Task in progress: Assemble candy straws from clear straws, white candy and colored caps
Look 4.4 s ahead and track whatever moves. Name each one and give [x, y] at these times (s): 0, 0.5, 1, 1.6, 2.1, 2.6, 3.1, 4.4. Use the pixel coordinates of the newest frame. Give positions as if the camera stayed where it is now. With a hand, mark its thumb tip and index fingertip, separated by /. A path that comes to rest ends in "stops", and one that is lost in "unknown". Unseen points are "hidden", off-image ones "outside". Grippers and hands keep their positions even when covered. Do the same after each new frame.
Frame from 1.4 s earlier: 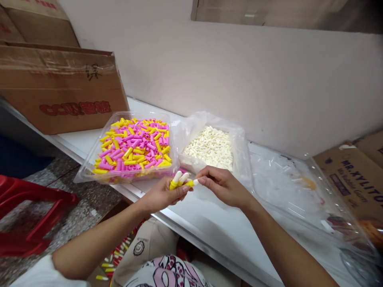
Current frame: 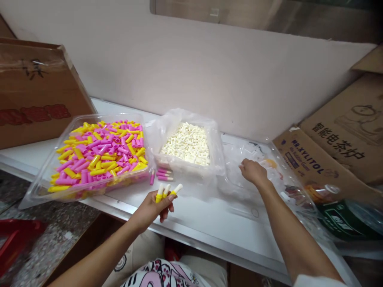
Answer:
yellow-capped candy straw: [175, 191] [159, 196] [148, 208] [168, 190] [161, 184] stops
yellow-capped candy straw: [166, 191] [162, 192] [161, 201] [170, 194] [161, 188] [164, 192] [168, 198] [181, 186]
yellow-capped candy straw: [159, 194] [159, 192] [160, 201] [170, 198] [158, 191] [157, 194] [157, 196] [190, 201]
clear straw: hidden [192, 180] [182, 199] [177, 190] [174, 181] [174, 181] [174, 181] hidden
left hand: [177, 194]/[177, 198] [178, 196]/[178, 202] [175, 206]/[169, 214] [164, 195]/[172, 185] [167, 192]/[163, 197] [173, 195]/[170, 203] [174, 199]/[175, 209] [188, 196]/[187, 190]
right hand: [240, 166]/[240, 167] [194, 182]/[193, 178] [186, 201]/[187, 201] [237, 166]/[236, 169] [240, 165]/[244, 167] [189, 181]/[187, 181] [183, 196]/[187, 196] [240, 184]/[240, 185]

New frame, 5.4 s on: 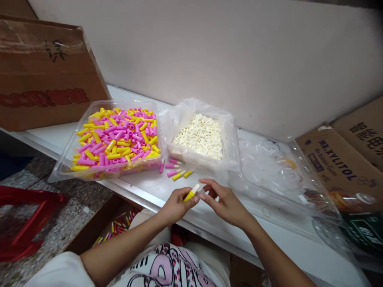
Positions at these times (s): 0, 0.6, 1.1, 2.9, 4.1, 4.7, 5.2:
yellow-capped candy straw: [191, 193] [191, 192] [194, 198] [180, 176] stops
bunch of yellow-capped candy straws: hidden hidden hidden hidden [160, 138] [194, 152] [182, 163]
left hand: [203, 197]/[197, 202] [192, 199]/[193, 202] [189, 202]/[185, 203] [154, 155]/[154, 157] [166, 139]/[162, 140] [200, 153]/[199, 158] [181, 160]/[178, 164]
right hand: [202, 197]/[199, 186] [206, 189]/[204, 185] [195, 188]/[202, 210] [255, 177]/[255, 176] [214, 152]/[208, 150] [213, 144]/[212, 148] [194, 168]/[191, 166]

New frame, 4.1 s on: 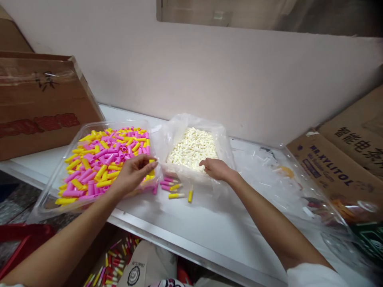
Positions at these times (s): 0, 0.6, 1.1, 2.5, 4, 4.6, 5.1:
bunch of yellow-capped candy straws: [151, 161] [188, 173] [176, 188] [148, 159] [170, 186] [164, 181] [137, 144]
white candy piece: hidden hidden [188, 190] [151, 159] [162, 182] hidden hidden
left hand: [158, 163]/[155, 163] [195, 174]/[194, 178] [175, 185]/[172, 188] [147, 163]/[147, 165] [177, 190]/[177, 195] [167, 179]/[166, 180] [144, 150]/[142, 152]
right hand: [210, 167]/[204, 165] [207, 159]/[207, 163] [190, 192]/[186, 190] [203, 167]/[201, 165] [185, 177]/[184, 179] [190, 184]/[188, 179] [204, 167]/[203, 166]

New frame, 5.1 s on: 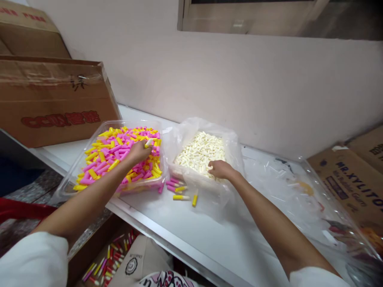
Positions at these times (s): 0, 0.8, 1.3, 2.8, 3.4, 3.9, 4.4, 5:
bunch of yellow-capped candy straws: [148, 143] [159, 183] [173, 199] [173, 204] [184, 240] [181, 199] [179, 209] [180, 209]
pink-capped candy straw: hidden [169, 185] [186, 200] [189, 208] [193, 224] [184, 206] [185, 210] hidden
clear straw: hidden hidden hidden hidden hidden hidden [264, 190] [208, 201]
left hand: [154, 149]/[152, 152] [173, 186]/[170, 195] [190, 201]/[181, 211] [189, 212]/[178, 222] [187, 224]/[187, 226] [175, 202]/[181, 186] [189, 214]/[185, 221] [188, 211]/[186, 219]
right hand: [211, 173]/[210, 172] [201, 167]/[200, 169] [196, 193]/[196, 198] [209, 211]/[204, 205] [194, 216]/[204, 237] [263, 200]/[261, 196] [262, 184]/[263, 187] [207, 204]/[204, 200]

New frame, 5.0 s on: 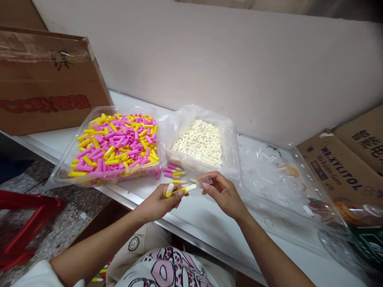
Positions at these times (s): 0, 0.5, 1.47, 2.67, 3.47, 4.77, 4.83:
bunch of yellow-capped candy straws: [178, 190] [183, 193] [178, 182] [185, 192] [188, 201] [182, 184] [182, 184]
pink-capped candy straw: hidden hidden [188, 212] [188, 212] [188, 212] [187, 191] [187, 187]
clear straw: [205, 182] [197, 192] hidden hidden hidden hidden hidden
left hand: [187, 191]/[184, 198] [189, 195]/[183, 203] [173, 181]/[176, 174] [189, 198]/[189, 206] [183, 208]/[179, 207] [178, 178]/[179, 173] [179, 179]/[180, 174]
right hand: [204, 184]/[202, 181] [203, 195]/[198, 190] [259, 186]/[259, 181] [204, 197]/[203, 187] [188, 204]/[192, 213] [193, 199]/[187, 189] [192, 196]/[186, 184]

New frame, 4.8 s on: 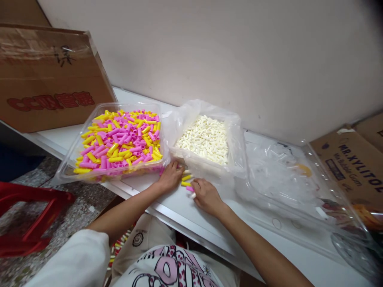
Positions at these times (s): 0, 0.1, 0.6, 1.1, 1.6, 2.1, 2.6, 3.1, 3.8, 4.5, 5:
bunch of yellow-capped candy straws: [186, 181] [186, 181] [176, 185] [164, 190] [151, 188] [97, 212] hidden hidden hidden hidden hidden
pink-capped candy straw: [160, 174] [160, 174] [160, 174] [160, 174] [160, 174] [160, 174] [150, 184] [157, 191] hidden hidden hidden
yellow cap: hidden hidden hidden hidden hidden hidden hidden hidden [177, 168] [186, 176] [193, 188]
left hand: [182, 175]/[183, 170] [182, 176]/[184, 171] [171, 190]/[178, 179] [158, 197]/[161, 186] [151, 194]/[151, 186] [104, 212]/[103, 209] unknown
right hand: [197, 197]/[191, 187] [196, 194]/[190, 181] [196, 190]/[193, 186] [172, 178]/[168, 174] [158, 192]/[159, 191] [106, 211]/[113, 200] [150, 185]/[153, 184] [152, 184]/[147, 183] [204, 150]/[205, 149] [196, 175]/[194, 175] [195, 189]/[196, 194]

